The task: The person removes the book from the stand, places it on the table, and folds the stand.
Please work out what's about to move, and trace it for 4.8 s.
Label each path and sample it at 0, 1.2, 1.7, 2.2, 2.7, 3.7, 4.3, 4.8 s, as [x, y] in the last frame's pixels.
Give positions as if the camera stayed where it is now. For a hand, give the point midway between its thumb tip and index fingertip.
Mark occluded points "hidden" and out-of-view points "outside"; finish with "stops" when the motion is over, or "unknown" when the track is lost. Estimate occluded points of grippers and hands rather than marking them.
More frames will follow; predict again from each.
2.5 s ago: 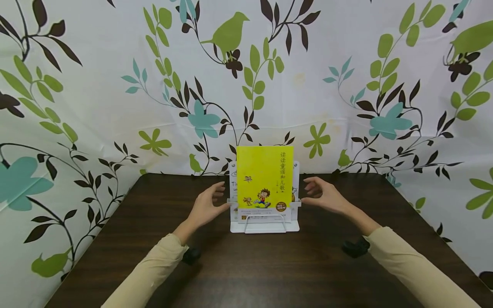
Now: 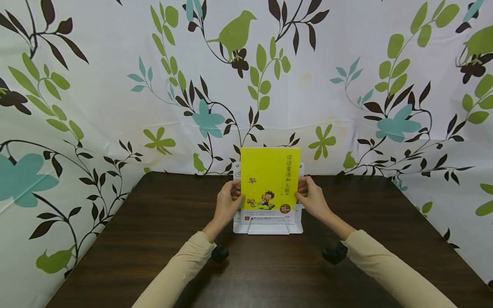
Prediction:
yellow children's book: [270, 184] [270, 184] [269, 181] [269, 175] [269, 169] [271, 167] [280, 189] [287, 205]
left hand: [240, 190] [240, 190] [240, 187] [239, 180] [239, 174] [238, 174] [248, 193] [256, 209]
right hand: [296, 189] [295, 189] [295, 185] [296, 177] [297, 171] [301, 170] [310, 189] [315, 203]

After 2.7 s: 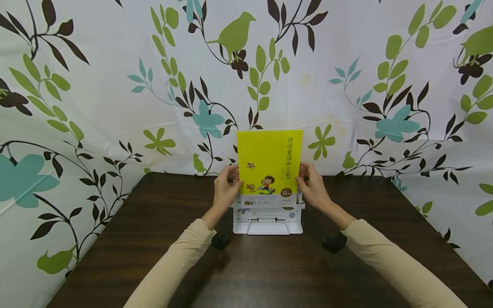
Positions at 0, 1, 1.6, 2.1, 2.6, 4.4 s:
yellow children's book: [269, 169] [271, 167] [279, 189] [286, 205] [300, 216] [347, 253]
left hand: [238, 174] [238, 175] [248, 193] [256, 210] [271, 218] [322, 256]
right hand: [297, 171] [300, 170] [309, 189] [314, 203] [328, 212] unknown

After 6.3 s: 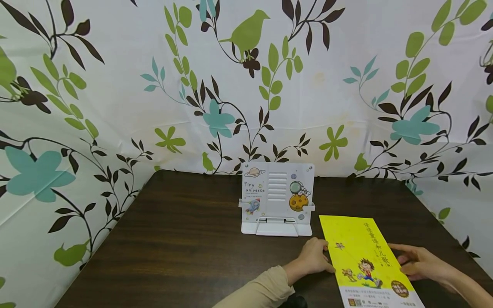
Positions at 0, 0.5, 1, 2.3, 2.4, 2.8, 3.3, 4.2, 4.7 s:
white folding book stand: [277, 198] [277, 198] [277, 198] [276, 199] [276, 199] [276, 199] [276, 199] [276, 204] [274, 208]
left hand: [334, 266] [325, 253] [269, 216] [239, 193] [240, 193] [240, 189] [240, 190] [239, 201] [241, 212]
right hand: [399, 262] [388, 243] [357, 216] [311, 197] [311, 197] [310, 197] [310, 197] [309, 195] [305, 192]

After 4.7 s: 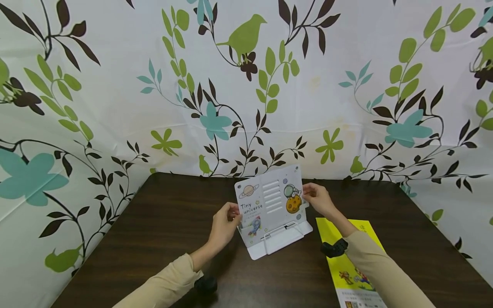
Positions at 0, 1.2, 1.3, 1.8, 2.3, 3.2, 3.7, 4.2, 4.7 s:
white folding book stand: [272, 210] [271, 213] [271, 214] [271, 214] [271, 213] [271, 213] [270, 215] [270, 217] [273, 222]
left hand: [238, 215] [237, 203] [237, 197] [243, 190] [242, 193] [241, 195] [241, 201] [248, 213] [260, 219]
right hand: [302, 194] [304, 201] [304, 207] [292, 232] [284, 235] [281, 233] [281, 232] [283, 230] [287, 226]

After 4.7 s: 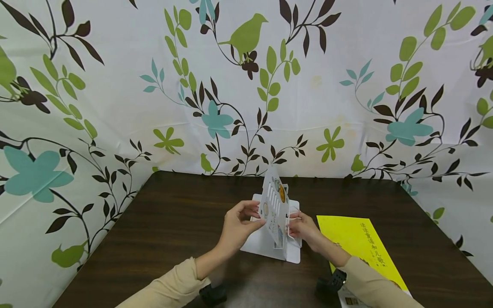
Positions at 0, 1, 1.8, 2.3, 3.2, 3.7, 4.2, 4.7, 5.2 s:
left hand: [261, 216] [272, 219] [249, 220] [249, 227] [255, 235] stops
right hand: [288, 224] [290, 222] [294, 215] [283, 223] [277, 224] [277, 225] [278, 225] [287, 224] [291, 224]

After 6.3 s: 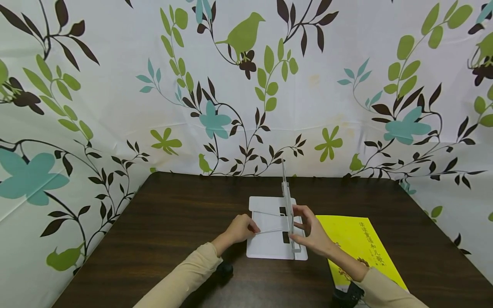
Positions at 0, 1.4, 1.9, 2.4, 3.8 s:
white folding book stand: [283, 220] [278, 220] [277, 219] [271, 219] [261, 225]
left hand: [254, 237] [270, 204] [270, 208] [257, 212] [225, 244]
right hand: [289, 224] [279, 226] [276, 227] [276, 230] [281, 251]

